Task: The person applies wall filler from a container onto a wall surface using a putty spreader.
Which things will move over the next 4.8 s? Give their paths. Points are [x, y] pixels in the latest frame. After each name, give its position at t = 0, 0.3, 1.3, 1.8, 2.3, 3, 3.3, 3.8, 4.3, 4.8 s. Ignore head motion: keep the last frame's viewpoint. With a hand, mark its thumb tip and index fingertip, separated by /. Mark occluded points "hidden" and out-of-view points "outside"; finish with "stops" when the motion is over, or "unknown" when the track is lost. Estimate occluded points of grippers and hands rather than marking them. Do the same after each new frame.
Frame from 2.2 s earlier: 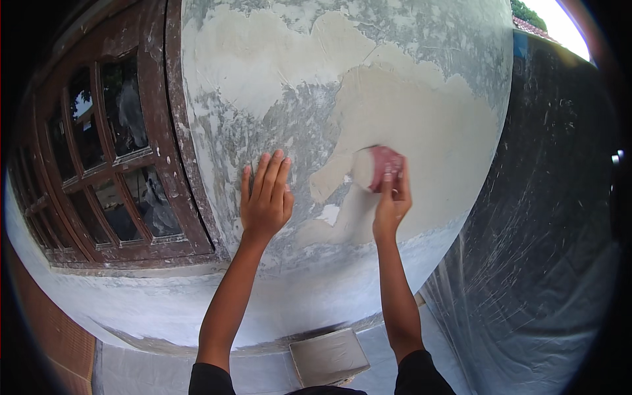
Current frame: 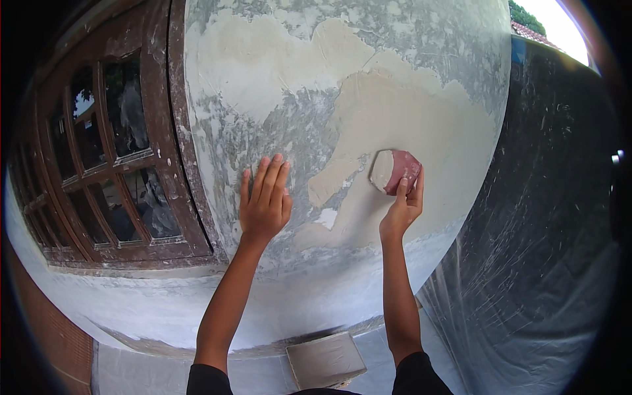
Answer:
red plastic putty spreader: [395, 172] [394, 172] [402, 172] [414, 173] [406, 174] [395, 174] [402, 174] [407, 175] [400, 175] [397, 169]
right hand: [398, 176]/[412, 165] [399, 177]/[410, 166] [407, 178]/[422, 168] [420, 180]/[433, 170] [415, 180]/[429, 169] [406, 179]/[420, 166] [410, 180]/[423, 168] [414, 181]/[428, 170] [413, 181]/[427, 169] [405, 175]/[418, 163]

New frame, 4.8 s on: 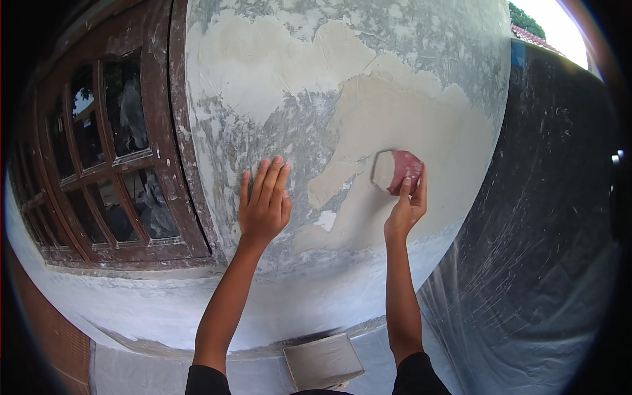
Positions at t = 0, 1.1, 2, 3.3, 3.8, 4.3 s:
red plastic putty spreader: [397, 172] [394, 163] [374, 171] [393, 181] [389, 183] [380, 185]
right hand: [405, 178]/[417, 165] [400, 169]/[411, 157] [390, 176]/[403, 162] [397, 186]/[409, 174] [397, 188]/[407, 175] [392, 189]/[403, 177]

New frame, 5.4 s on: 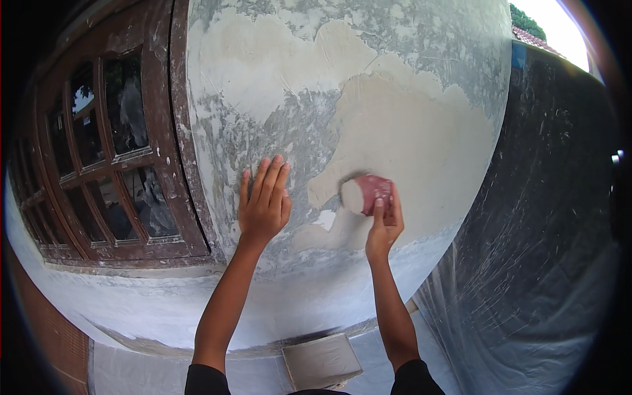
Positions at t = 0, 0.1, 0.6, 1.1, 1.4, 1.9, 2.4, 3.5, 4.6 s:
red plastic putty spreader: [366, 195] [357, 194] [314, 208] [358, 189] [363, 191] [352, 200] [377, 190] [379, 190] [373, 191]
right hand: [380, 198]/[390, 183] [377, 198]/[388, 183] [331, 212]/[331, 194] [366, 196]/[376, 179] [368, 199]/[378, 184] [370, 203]/[382, 186] [380, 196]/[390, 182] stops

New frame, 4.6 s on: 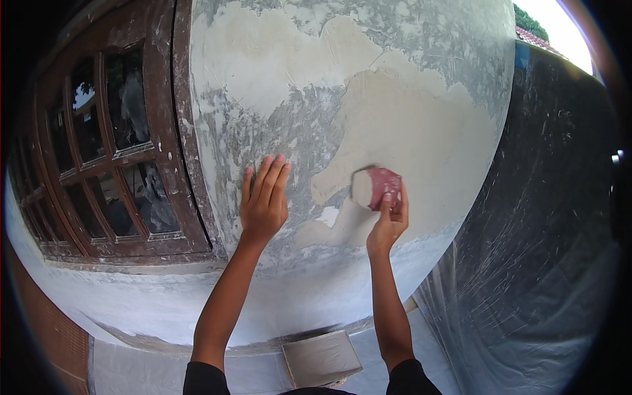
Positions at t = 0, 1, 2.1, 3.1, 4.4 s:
red plastic putty spreader: [376, 188] [363, 182] [355, 183] [389, 180] [398, 169]
right hand: [384, 194]/[395, 181] [380, 187]/[391, 173] [368, 190]/[378, 174] [396, 188]/[401, 179] [403, 178]/[409, 170]

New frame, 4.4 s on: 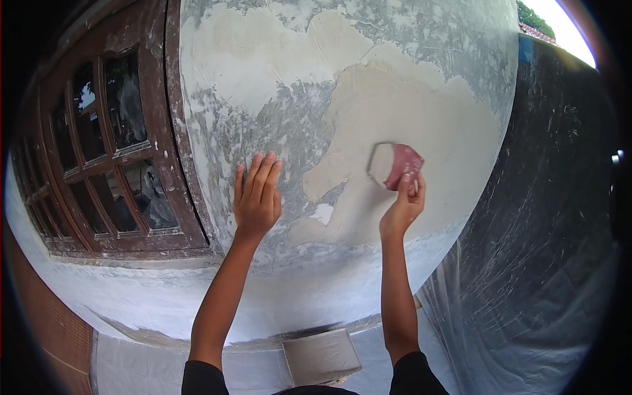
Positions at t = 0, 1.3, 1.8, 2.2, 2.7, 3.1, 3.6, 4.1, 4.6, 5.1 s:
red plastic putty spreader: [395, 166] [386, 164] [375, 172] [378, 191] [331, 281] [329, 340] [338, 368] [342, 369] [345, 365] [347, 370]
left hand: [267, 183]/[276, 163] [270, 196]/[268, 172] [270, 198]/[268, 175] [272, 199]/[270, 176] [267, 280]/[268, 263] [272, 350]/[271, 341] [292, 381]/[287, 373] stops
right hand: [400, 175]/[407, 167] [398, 172]/[404, 164] [392, 179]/[395, 171] [393, 196]/[395, 186] [342, 281]/[344, 271] [335, 339]/[339, 333] [343, 367]/[346, 363] [348, 367]/[348, 362] [353, 364]/[348, 361] [354, 368]/[349, 366]

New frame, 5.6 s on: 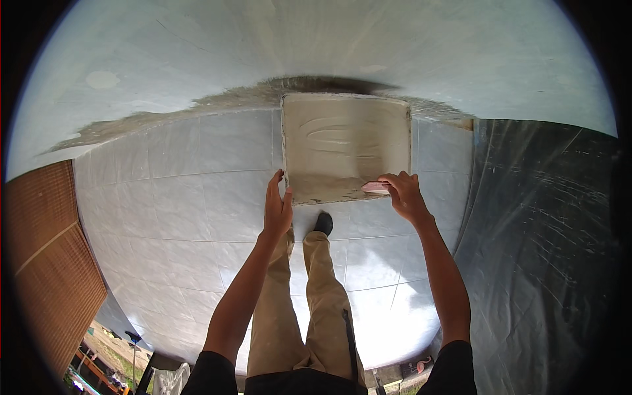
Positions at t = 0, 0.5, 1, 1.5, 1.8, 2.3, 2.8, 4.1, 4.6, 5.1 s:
red plastic putty spreader: [376, 188] [387, 183] [393, 182] [514, 139] hidden hidden hidden hidden hidden hidden
left hand: [288, 189]/[279, 171] [282, 193]/[274, 175] [275, 175]/[264, 149] unknown
right hand: [390, 187]/[381, 181] [394, 175]/[388, 167] [402, 177]/[397, 171] [540, 172]/[525, 126] unknown

